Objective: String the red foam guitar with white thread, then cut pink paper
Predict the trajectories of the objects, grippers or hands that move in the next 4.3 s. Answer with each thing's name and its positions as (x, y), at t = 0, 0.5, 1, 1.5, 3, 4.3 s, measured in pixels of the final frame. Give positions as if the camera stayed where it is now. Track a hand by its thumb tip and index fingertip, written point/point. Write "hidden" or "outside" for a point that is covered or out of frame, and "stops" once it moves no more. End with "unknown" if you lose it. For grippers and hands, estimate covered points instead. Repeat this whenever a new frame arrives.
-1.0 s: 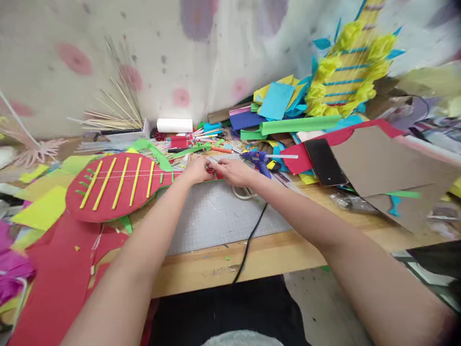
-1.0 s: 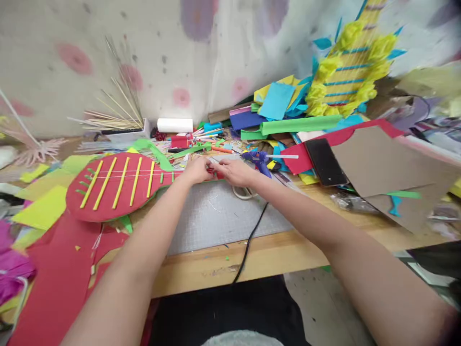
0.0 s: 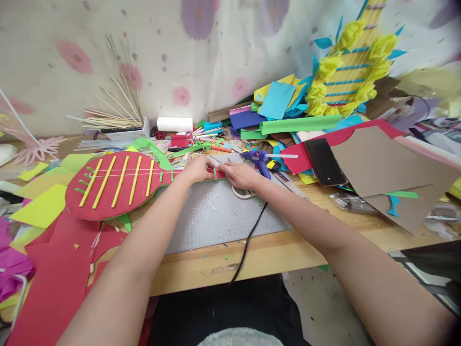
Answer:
right hand: (227, 175)/(217, 171) (226, 177)/(215, 172) (225, 178)/(213, 172) (228, 177)/(219, 172) (215, 170)/(214, 162) (249, 169)/(259, 161)

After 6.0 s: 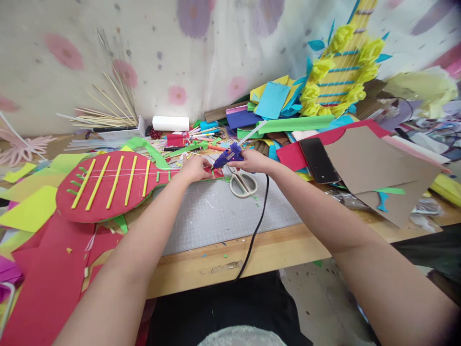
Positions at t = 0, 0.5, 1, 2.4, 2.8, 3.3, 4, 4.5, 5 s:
blue hot glue gun: (230, 156) (230, 156) (233, 155) (254, 154) (254, 158) stops
right hand: (227, 164)/(235, 168) (228, 163)/(237, 168) (230, 164)/(239, 169) (248, 160)/(252, 159) (257, 168)/(263, 163) (231, 166)/(227, 167) (221, 176)/(212, 172) (232, 164)/(227, 160) (222, 169)/(216, 167)

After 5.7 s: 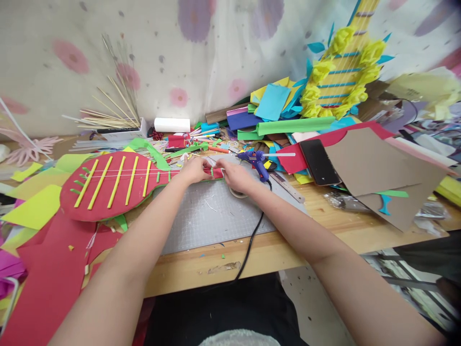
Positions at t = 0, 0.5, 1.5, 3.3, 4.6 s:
left hand: (214, 179)/(210, 170) (215, 178)/(211, 171) (214, 179)/(210, 171) (214, 178)/(210, 170) (195, 161)/(194, 157)

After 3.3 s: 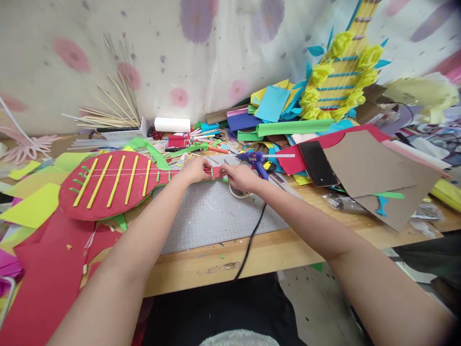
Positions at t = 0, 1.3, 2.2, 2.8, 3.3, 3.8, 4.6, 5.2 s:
left hand: (214, 179)/(210, 171) (196, 161)/(194, 157) (199, 175)/(198, 165) (199, 178)/(198, 158) (176, 155)/(174, 161) (177, 165)/(171, 160) (155, 150)/(150, 144) (167, 147)/(165, 157)
right hand: (229, 176)/(219, 173) (221, 170)/(222, 169) (224, 168)/(223, 175) (225, 166)/(226, 173) (225, 165)/(229, 177) (225, 166)/(228, 176) (225, 164)/(231, 177) (225, 163)/(233, 176)

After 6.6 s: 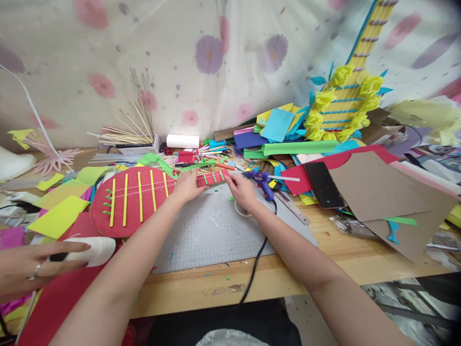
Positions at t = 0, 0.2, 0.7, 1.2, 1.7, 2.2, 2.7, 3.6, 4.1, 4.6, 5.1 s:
white thread spool with black core: (88, 252) (88, 252) (87, 252) (158, 196) (223, 197) (221, 194) (209, 182) (200, 198) (192, 185) (164, 180) (152, 175)
left hand: (206, 185)/(201, 169) (190, 166)/(188, 160) (115, 128)/(111, 129) (139, 150)/(141, 153) (219, 185)/(214, 182) (206, 182)/(203, 186) (221, 172)/(214, 170) (200, 182)/(204, 183) (183, 173)/(200, 171) (158, 176)/(176, 169) (157, 190)/(153, 164)
right hand: (226, 178)/(230, 187) (213, 187)/(217, 194) (94, 263)/(92, 228) (151, 197)/(162, 169) (216, 184)/(212, 184) (217, 179)/(210, 185) (216, 160)/(206, 162) (203, 158)/(211, 169) (225, 118)/(215, 129) (255, 107)/(240, 120) (238, 127)/(241, 137)

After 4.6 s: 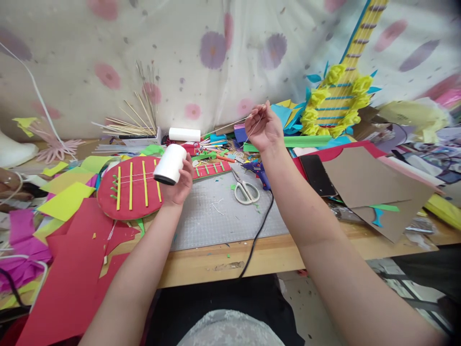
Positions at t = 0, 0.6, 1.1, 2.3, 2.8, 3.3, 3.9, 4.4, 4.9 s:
white thread spool with black core: (170, 164) (158, 161) (130, 151) (183, 166) (176, 178) (129, 168) (122, 145) (168, 150) (179, 167)
left hand: (165, 161)/(180, 156) (162, 176)/(158, 152) (137, 167)/(130, 146) (177, 159)/(189, 159) (163, 166)/(180, 166) (118, 160)/(128, 159) (104, 129)/(131, 139) (161, 135)/(174, 141) (186, 162)/(190, 157)
right hand: (256, 97)/(242, 110) (240, 117)/(242, 127) (233, 167)/(239, 169) (241, 55)/(230, 65) (257, 65)/(252, 77) (278, 79)/(276, 91) (205, 162)/(208, 166) (207, 221)/(213, 217) (193, 185)/(192, 172)

